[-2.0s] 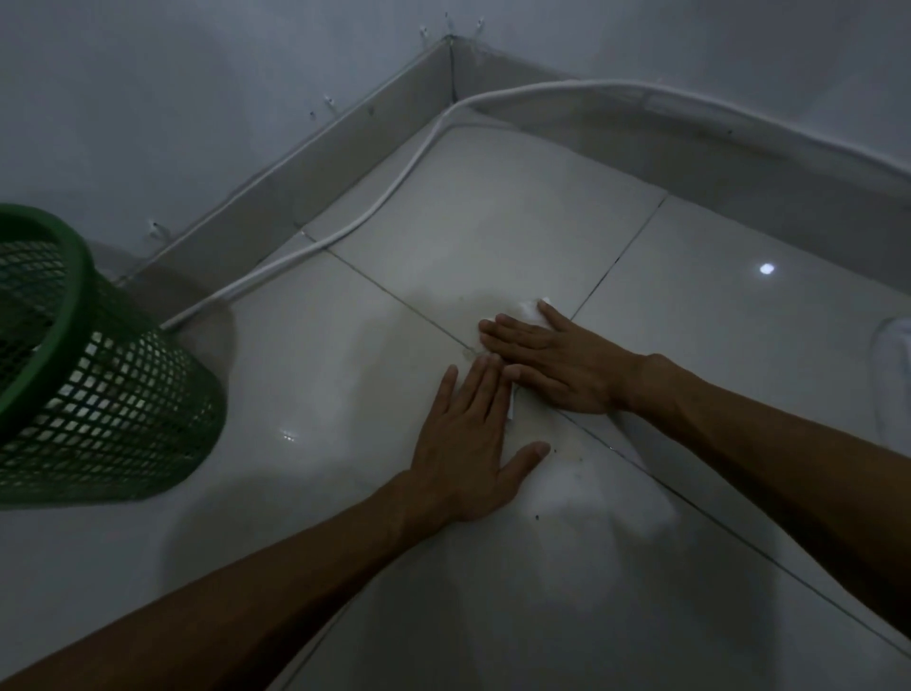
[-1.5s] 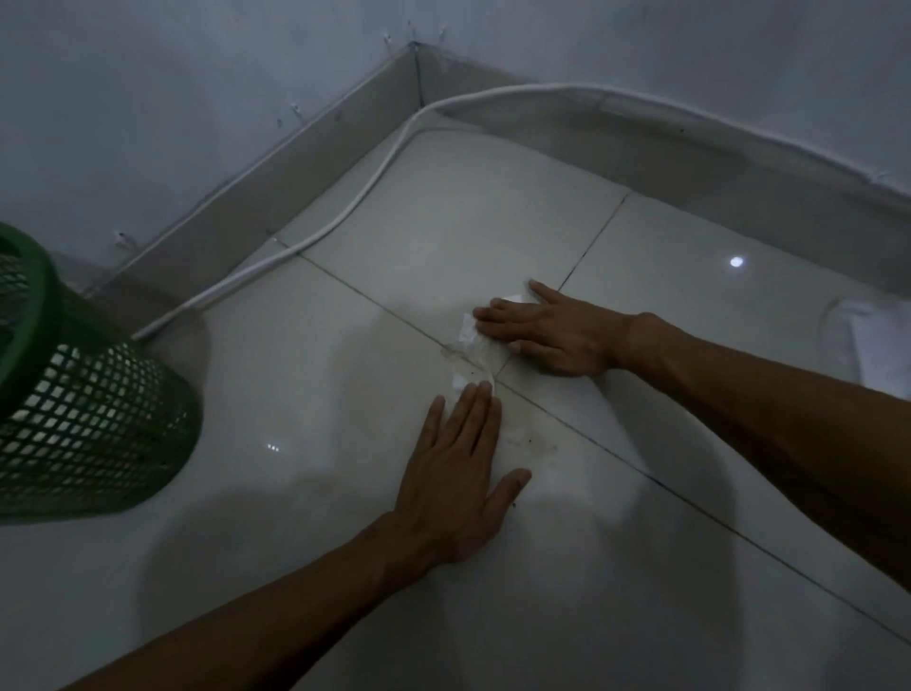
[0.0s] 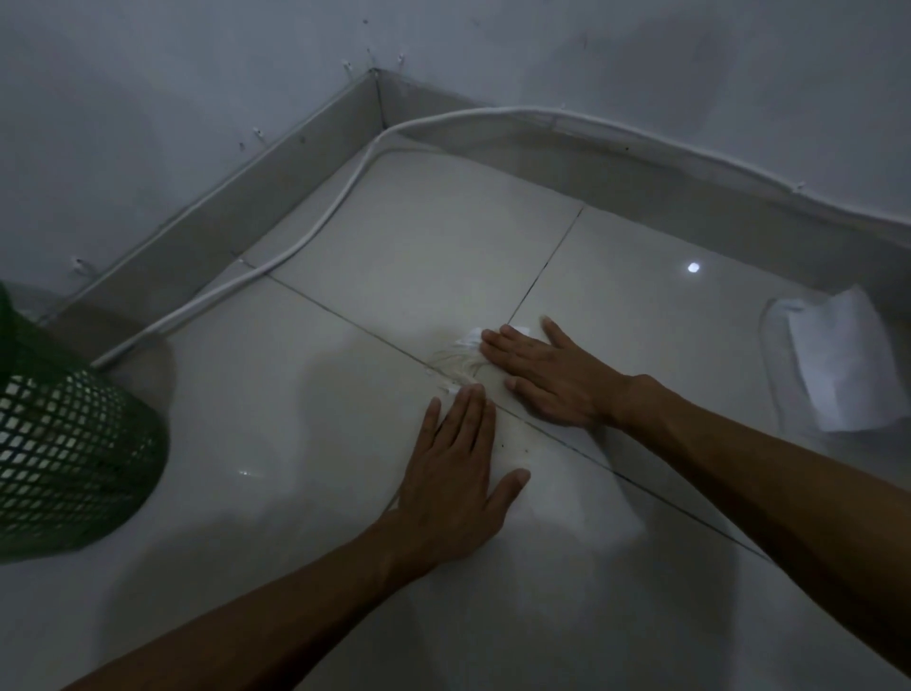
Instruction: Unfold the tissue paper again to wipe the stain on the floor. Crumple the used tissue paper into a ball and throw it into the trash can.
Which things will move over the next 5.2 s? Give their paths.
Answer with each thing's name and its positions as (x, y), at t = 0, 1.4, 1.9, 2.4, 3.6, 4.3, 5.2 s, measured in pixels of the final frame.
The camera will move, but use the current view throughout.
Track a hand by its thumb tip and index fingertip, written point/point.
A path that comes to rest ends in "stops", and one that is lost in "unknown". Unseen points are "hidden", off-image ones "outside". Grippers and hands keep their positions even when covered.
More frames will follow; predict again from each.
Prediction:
white tissue paper: (473, 362) (502, 393) (506, 396) (490, 386) (488, 316) (223, 234) hidden
left hand: (524, 468)/(487, 395) (548, 501)/(522, 427) (494, 435)/(487, 382) (487, 382)/(479, 337) (481, 324)/(459, 315) (213, 240)/(197, 221) (108, 248)/(87, 198)
right hand: (508, 374)/(486, 337) (532, 432)/(514, 388) (514, 421)/(521, 393) (504, 376)/(502, 374) (498, 320)/(482, 299) (235, 206)/(210, 194) (308, 281)/(291, 272)

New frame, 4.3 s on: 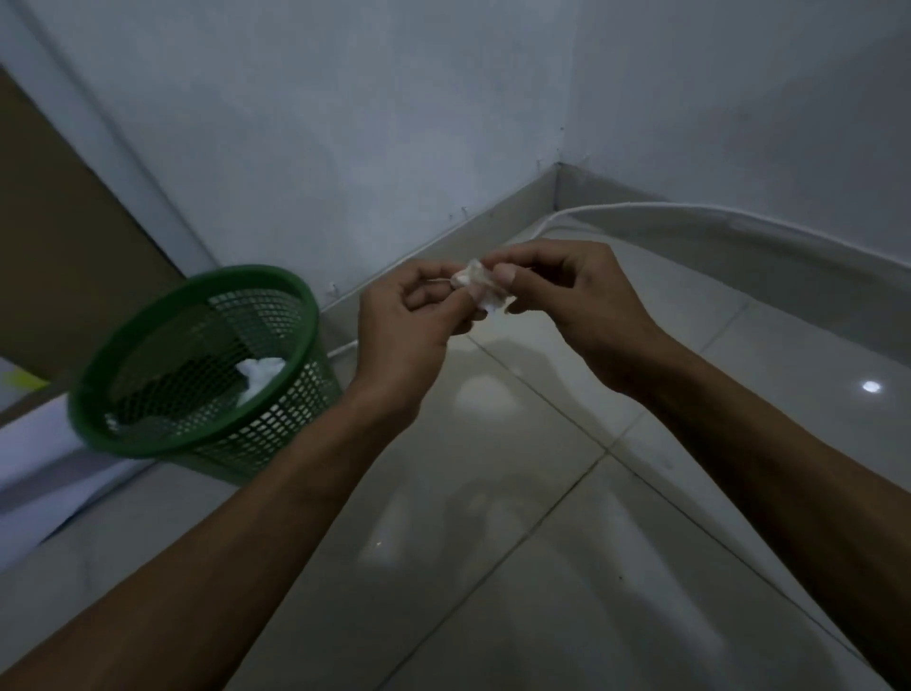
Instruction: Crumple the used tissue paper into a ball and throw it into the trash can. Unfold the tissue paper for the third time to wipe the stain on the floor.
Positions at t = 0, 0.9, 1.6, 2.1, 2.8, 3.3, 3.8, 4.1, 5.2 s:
white tissue paper: outside outside outside outside outside outside outside outside (680, 393)
left hand: (474, 290)/(465, 277) (409, 286)/(401, 252) (889, 454)/(901, 436) outside outside outside outside outside (624, 406)/(631, 380)
right hand: (501, 271)/(485, 261) (522, 330)/(509, 321) outside outside outside outside outside outside (754, 442)/(745, 431)

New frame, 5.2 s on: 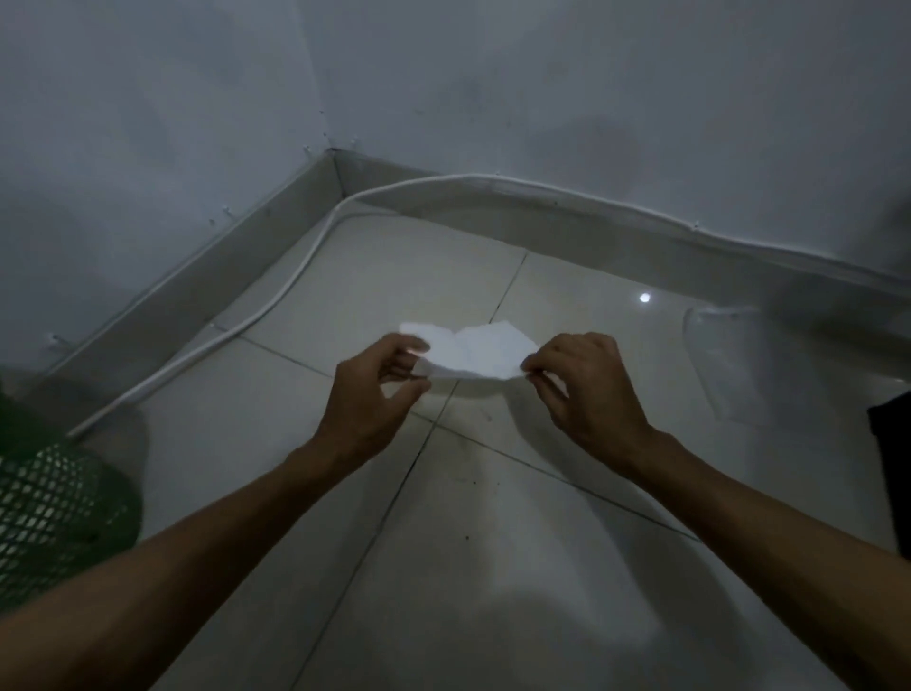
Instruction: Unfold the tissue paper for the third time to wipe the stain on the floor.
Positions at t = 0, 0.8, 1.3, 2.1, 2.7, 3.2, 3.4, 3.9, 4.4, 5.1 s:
white tissue paper: (470, 352) (457, 440) (459, 443) (462, 424) (472, 430) (471, 435) (472, 435) (467, 436) (478, 436) (488, 427)
left hand: (424, 380)/(423, 353) (400, 485)/(412, 476) (427, 485)/(433, 463) (472, 466)/(456, 410) (481, 449)/(469, 397) (485, 455)/(471, 398) (487, 451)/(468, 394) (406, 453)/(402, 401) (421, 459)/(422, 403) (457, 448)/(448, 394)
right hand: (536, 376)/(528, 369) (526, 490)/(513, 484) (509, 493)/(507, 475) (473, 469)/(471, 420) (488, 431)/(490, 387) (484, 432)/(490, 385) (486, 428)/(491, 384) (445, 534)/(431, 468) (437, 554)/(435, 483) (482, 529)/(474, 464)

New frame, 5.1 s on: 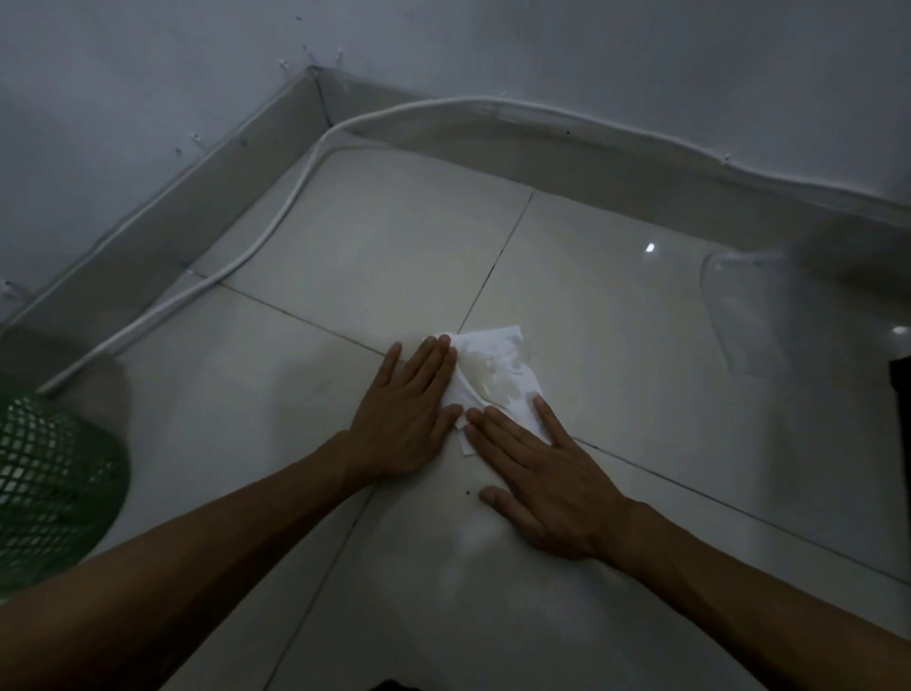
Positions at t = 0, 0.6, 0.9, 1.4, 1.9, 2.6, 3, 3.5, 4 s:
white tissue paper: (491, 382) (499, 378) (497, 377) (494, 380) (495, 383) (516, 369) (521, 360) (541, 357) (529, 361)
left hand: (458, 403)/(448, 346) (469, 417)/(471, 365) (463, 386)/(469, 347) (490, 447)/(487, 383) (470, 424)/(461, 364) (496, 392)/(495, 339) (496, 366)/(494, 321) (524, 371)/(532, 337) (524, 343)/(531, 348)
right hand: (484, 485)/(476, 420) (486, 465)/(491, 401) (497, 447)/(491, 392) (509, 446)/(516, 388) (488, 501)/(490, 432) (525, 442)/(523, 394) (551, 411)/(551, 367) (521, 411)/(542, 365) (538, 362)/(540, 335)

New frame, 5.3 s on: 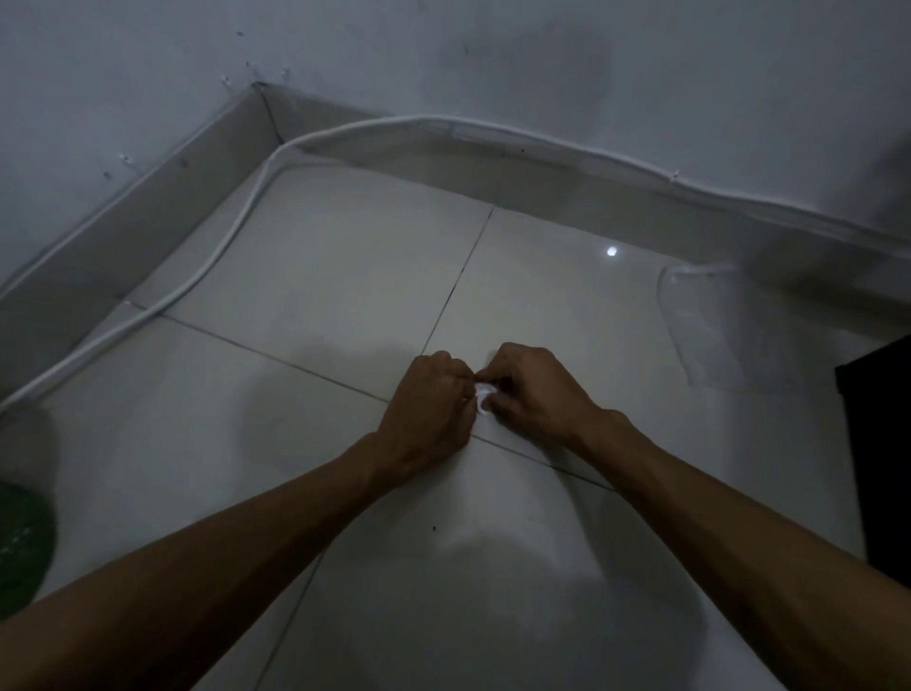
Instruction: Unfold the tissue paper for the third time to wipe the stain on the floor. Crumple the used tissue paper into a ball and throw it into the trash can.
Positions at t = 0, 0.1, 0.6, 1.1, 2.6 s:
white tissue paper: (483, 396) (477, 401) (485, 443) (481, 362) outside
left hand: (477, 394)/(469, 406) (475, 405)/(468, 414) (486, 443)/(483, 449) (478, 366)/(472, 352) outside
right hand: (478, 392)/(474, 385) (480, 390)/(476, 388) (499, 441)/(492, 441) (505, 362)/(488, 355) outside

